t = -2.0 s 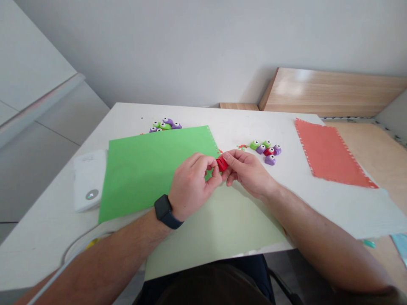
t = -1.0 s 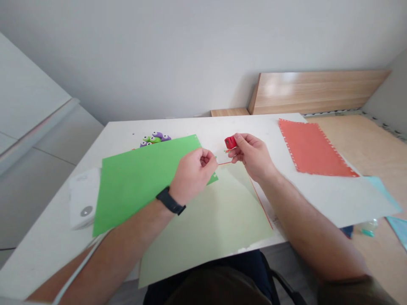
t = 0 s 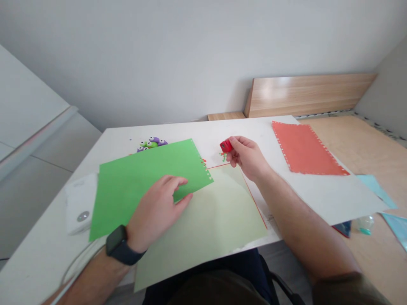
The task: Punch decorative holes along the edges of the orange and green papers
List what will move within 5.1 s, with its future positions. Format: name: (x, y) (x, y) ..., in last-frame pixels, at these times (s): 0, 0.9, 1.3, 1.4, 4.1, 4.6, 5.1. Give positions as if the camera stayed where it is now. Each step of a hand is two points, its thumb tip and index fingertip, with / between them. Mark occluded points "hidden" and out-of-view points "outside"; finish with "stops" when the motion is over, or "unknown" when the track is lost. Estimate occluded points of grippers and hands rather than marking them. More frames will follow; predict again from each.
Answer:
red one-eyed paper punch: (226, 147) (217, 156) (216, 157) (215, 159) (258, 165) stops
bright green paper sheet: (146, 180) (146, 180) (146, 180) (146, 180) (146, 181) (141, 176) (117, 174)
left hand: (190, 193)/(188, 185) (163, 212)/(158, 203) (162, 212)/(159, 203) (162, 212)/(159, 204) (146, 202)/(135, 188) (172, 187)/(173, 192) (167, 178)/(169, 195)
right hand: (229, 136)/(228, 144) (216, 155)/(216, 153) (214, 160)/(212, 156) (214, 160)/(212, 155) (215, 181)/(209, 169) (214, 183)/(207, 173) (210, 183)/(207, 173)

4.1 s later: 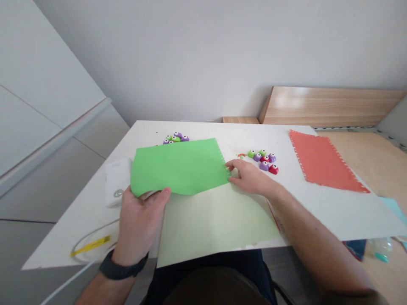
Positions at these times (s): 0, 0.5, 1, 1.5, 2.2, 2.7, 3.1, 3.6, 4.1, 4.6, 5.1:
bright green paper sheet: (180, 168) (177, 163) (167, 157) (132, 140) (128, 144) (131, 146) (135, 147) (158, 144) (166, 151) stops
purple one-eyed paper punch: hidden hidden hidden hidden hidden hidden (205, 155) (218, 166) (213, 161) stops
left hand: (174, 187)/(164, 174) (195, 178)/(194, 183) (192, 169)/(192, 184) (150, 130)/(155, 134) (143, 133)/(149, 138) (146, 135)/(153, 138) (152, 138)/(155, 138) (179, 136)/(178, 136) (185, 145)/(185, 146) stops
right hand: (232, 179)/(226, 167) (230, 180)/(224, 171) (227, 180)/(224, 170) (225, 179)/(224, 169) (171, 156)/(173, 150) (173, 152)/(173, 149) (204, 158)/(207, 154) (225, 159)/(229, 161) (218, 170)/(217, 158) (217, 169)/(216, 162) (218, 168)/(216, 164)

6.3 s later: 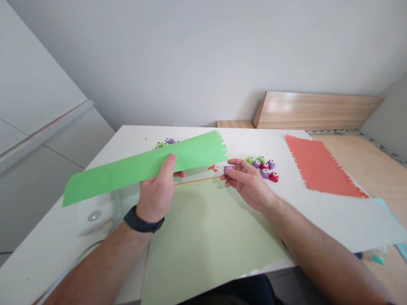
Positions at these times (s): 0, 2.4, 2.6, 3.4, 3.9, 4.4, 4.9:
bright green paper sheet: (149, 165) (171, 207) (189, 209) (198, 218) stops
purple one-eyed paper punch: (229, 170) (244, 172) (244, 174) (247, 157) (239, 159) stops
right hand: (227, 169)/(229, 163) (238, 166)/(241, 171) (238, 169)/(243, 173) (240, 159)/(242, 154) (241, 155)/(238, 157) stops

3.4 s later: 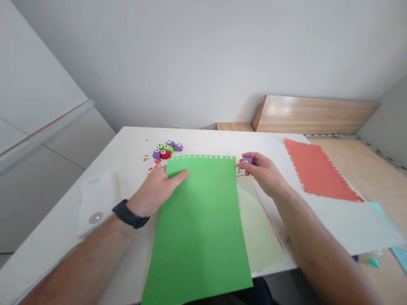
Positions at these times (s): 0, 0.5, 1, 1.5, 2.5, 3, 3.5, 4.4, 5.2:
purple one-eyed paper punch: (247, 160) (241, 163) (241, 161) (241, 162) (236, 164) stops
right hand: (241, 163)/(243, 157) (242, 159)/(239, 160) (244, 157)/(241, 157) (243, 157)/(241, 158) (237, 162)/(235, 160) stops

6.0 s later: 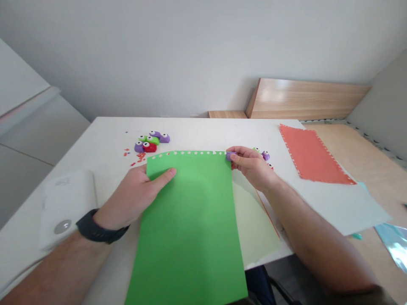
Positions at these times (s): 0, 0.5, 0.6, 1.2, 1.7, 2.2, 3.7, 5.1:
purple one-eyed paper punch: (230, 156) (234, 153) (234, 153) (237, 151) (238, 147) (236, 147) (237, 155) (235, 156)
right hand: (230, 156)/(227, 154) (234, 151)/(233, 150) (235, 150)/(234, 149) (233, 157)/(232, 146) (238, 156)/(235, 143) (236, 153)/(236, 142) (237, 145)/(237, 161) (235, 148)/(233, 158)

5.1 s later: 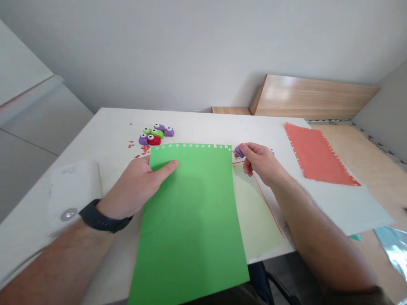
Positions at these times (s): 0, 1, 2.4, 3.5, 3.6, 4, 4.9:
purple one-eyed paper punch: (240, 152) (240, 151) (241, 150) (245, 144) (252, 140) (265, 153) hidden
right hand: (240, 144)/(237, 154) (240, 143)/(237, 153) (241, 141)/(239, 154) (248, 137)/(244, 143) (255, 134)/(250, 137) (263, 153)/(263, 152) (251, 156)/(250, 143)

